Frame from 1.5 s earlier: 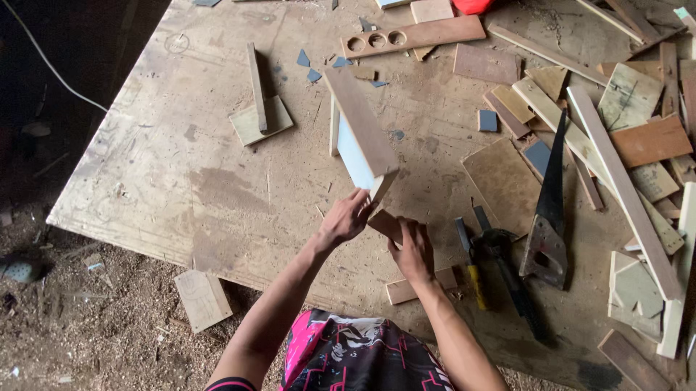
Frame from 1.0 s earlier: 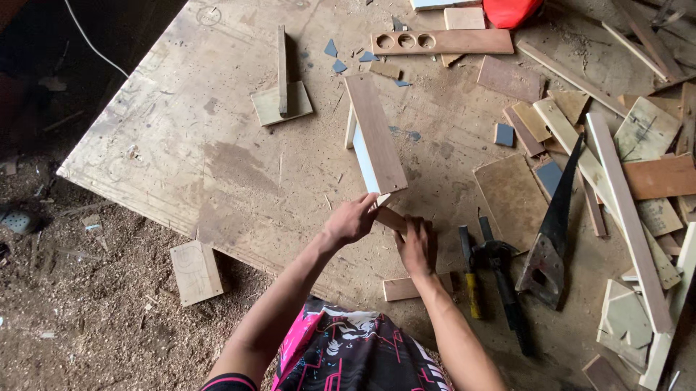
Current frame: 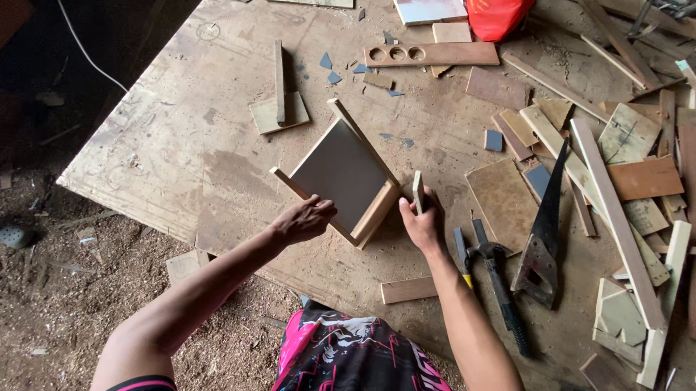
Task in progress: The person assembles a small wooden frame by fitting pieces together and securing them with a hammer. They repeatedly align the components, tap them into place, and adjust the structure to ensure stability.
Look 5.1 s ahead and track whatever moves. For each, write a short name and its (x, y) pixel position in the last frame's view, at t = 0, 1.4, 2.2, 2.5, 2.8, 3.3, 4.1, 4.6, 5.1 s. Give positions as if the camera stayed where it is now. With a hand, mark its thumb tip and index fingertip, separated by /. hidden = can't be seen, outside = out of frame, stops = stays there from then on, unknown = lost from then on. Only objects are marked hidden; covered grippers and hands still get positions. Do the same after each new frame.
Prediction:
wooden frame with white panel: (339, 176) (374, 206) (383, 196) (386, 193) (377, 195) (364, 191) (370, 178) stops
short brown wooden slat: (418, 192) (438, 236) (452, 221) (453, 216) (437, 233) (407, 245) (397, 237) stops
left hand: (318, 217)/(317, 216) (322, 191)/(309, 160) (339, 189)/(332, 171) (364, 233)/(363, 218) (393, 245)/(384, 227) (381, 246)/(383, 236) (385, 244)/(379, 229) stops
right hand: (405, 200)/(412, 198) (405, 240)/(419, 221) (420, 235)/(427, 220) (423, 219)/(430, 223) (407, 237)/(412, 230) (413, 256)/(414, 247) (398, 243)/(391, 236) (397, 242)/(394, 238) (402, 239)/(394, 236)

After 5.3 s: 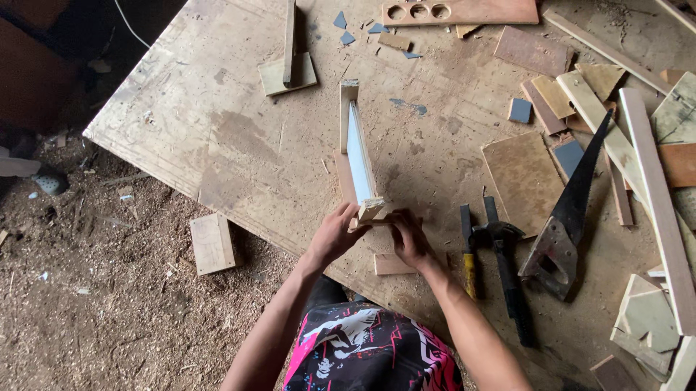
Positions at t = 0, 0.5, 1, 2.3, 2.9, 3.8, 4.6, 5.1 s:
wooden frame with white panel: (358, 155) (356, 154) (357, 154) (356, 154) (357, 153) (357, 153) (359, 166) (369, 174)
short brown wooden slat: (385, 220) (383, 220) (387, 217) (399, 220) (399, 221) (401, 219) (403, 205) (405, 196)
left hand: (368, 227)/(364, 209) (367, 226)/(366, 207) (368, 228)/(367, 210) (368, 227)/(367, 211) (367, 227)/(366, 210) (368, 228)/(362, 213) (379, 214)/(373, 186) (379, 196)/(377, 185)
right hand: (390, 224)/(387, 218) (388, 225)/(387, 220) (387, 227)/(392, 208) (425, 228)/(435, 207) (428, 229)/(433, 212) (435, 223)/(437, 211) (403, 225)/(400, 193) (407, 216)/(395, 193)

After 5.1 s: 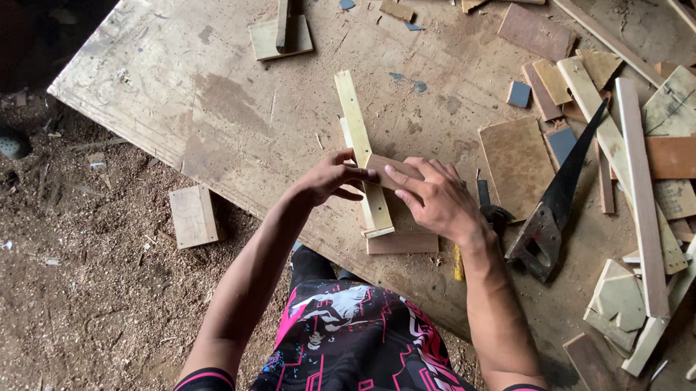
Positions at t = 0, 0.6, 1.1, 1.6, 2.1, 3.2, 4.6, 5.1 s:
wooden frame with white panel: (361, 152) (361, 150) (360, 132) (358, 131) (359, 130) (366, 140) stops
short brown wooden slat: (399, 174) (399, 171) (400, 153) (395, 148) (398, 146) (399, 149) (406, 156) (405, 157)
left hand: (372, 174)/(369, 163) (374, 171)/(369, 166) (371, 151)/(368, 142) (370, 145)/(366, 144) (372, 142)/(367, 145) (337, 109)/(335, 120) (335, 129)/(328, 129) (344, 117)/(339, 130)
right hand: (401, 194)/(389, 171) (398, 190)/(387, 168) (395, 172)/(386, 148) (394, 166)/(384, 145) (398, 164)/(387, 141) (400, 165)/(388, 146) (404, 173)/(392, 154) (404, 173)/(392, 154)

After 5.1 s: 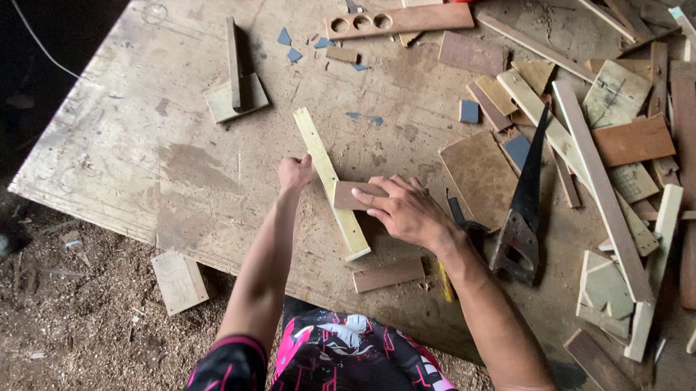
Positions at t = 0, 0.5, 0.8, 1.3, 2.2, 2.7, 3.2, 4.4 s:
short brown wooden slat: (368, 197) (365, 193) (366, 195) (365, 196) (363, 194) (365, 193) (366, 194) (382, 195)
black claw hammer: (476, 232) (476, 232) (476, 232) hidden hidden hidden hidden (482, 248)
left hand: (309, 157)/(307, 170) (309, 182)/(317, 165) (316, 179)/(327, 156) (313, 181)/(321, 161) (328, 192)/(335, 174) (331, 197)/(343, 180) stops
right hand: (369, 212)/(355, 195) (367, 212)/(353, 195) (369, 211)/(354, 194) (371, 210)/(355, 194) (382, 208)/(352, 190) (382, 206)/(351, 190) (372, 212)/(358, 194) (478, 247)/(479, 261)

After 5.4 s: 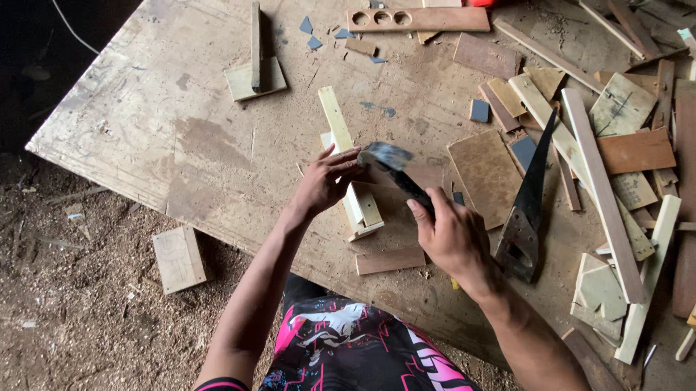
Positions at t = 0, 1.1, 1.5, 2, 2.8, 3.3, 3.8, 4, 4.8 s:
short brown wooden slat: (402, 177) (401, 175) (399, 175) (395, 173) (397, 171) (384, 176) stops
black claw hammer: (419, 195) (415, 201) (416, 187) (413, 183) (421, 181) (399, 164) (390, 164) stops
left hand: (349, 175)/(367, 167) (350, 174)/(362, 168) (354, 182)/(362, 168) (352, 184)/(363, 165) (355, 183)/(364, 162) (349, 186)/(340, 150) (349, 178)/(350, 190) stops
right hand: (415, 205)/(423, 207) (410, 207)/(420, 205) (412, 196)/(423, 198) (410, 196)/(417, 199) (417, 195)/(426, 199) (387, 191)/(407, 173) (384, 189)/(398, 156) (383, 189)/(397, 154) (389, 189)/(398, 161)

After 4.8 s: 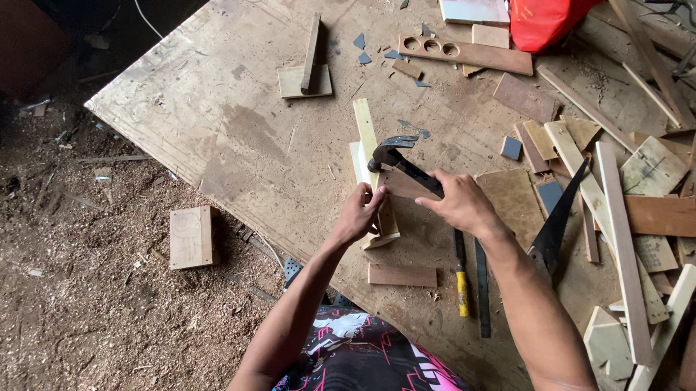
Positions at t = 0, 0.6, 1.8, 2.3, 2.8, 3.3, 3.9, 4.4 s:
wooden frame with white panel: (372, 176) (373, 176) (371, 172) (368, 172) (364, 172) (362, 172) (358, 174) (364, 172)
short brown wooden slat: (413, 186) (415, 188) (421, 188) (416, 188) (417, 189) (410, 189) (396, 177) (407, 179)
black claw hammer: (423, 179) (426, 183) (467, 192) (451, 200) (421, 203) (460, 191) (441, 183) (451, 195)
left hand: (383, 189)/(375, 199) (381, 187)/(377, 199) (383, 187)/(377, 197) (378, 186)/(374, 197) (374, 186)/(370, 197) (370, 185)/(372, 192) (364, 186)/(370, 188) (357, 167)/(360, 179)
right hand: (418, 203)/(430, 178) (416, 195)/(433, 159) (459, 208)/(461, 215) (439, 211)/(444, 206) (421, 209)/(428, 215) (453, 201)/(461, 215) (418, 185)/(433, 196) (432, 181)/(445, 187)

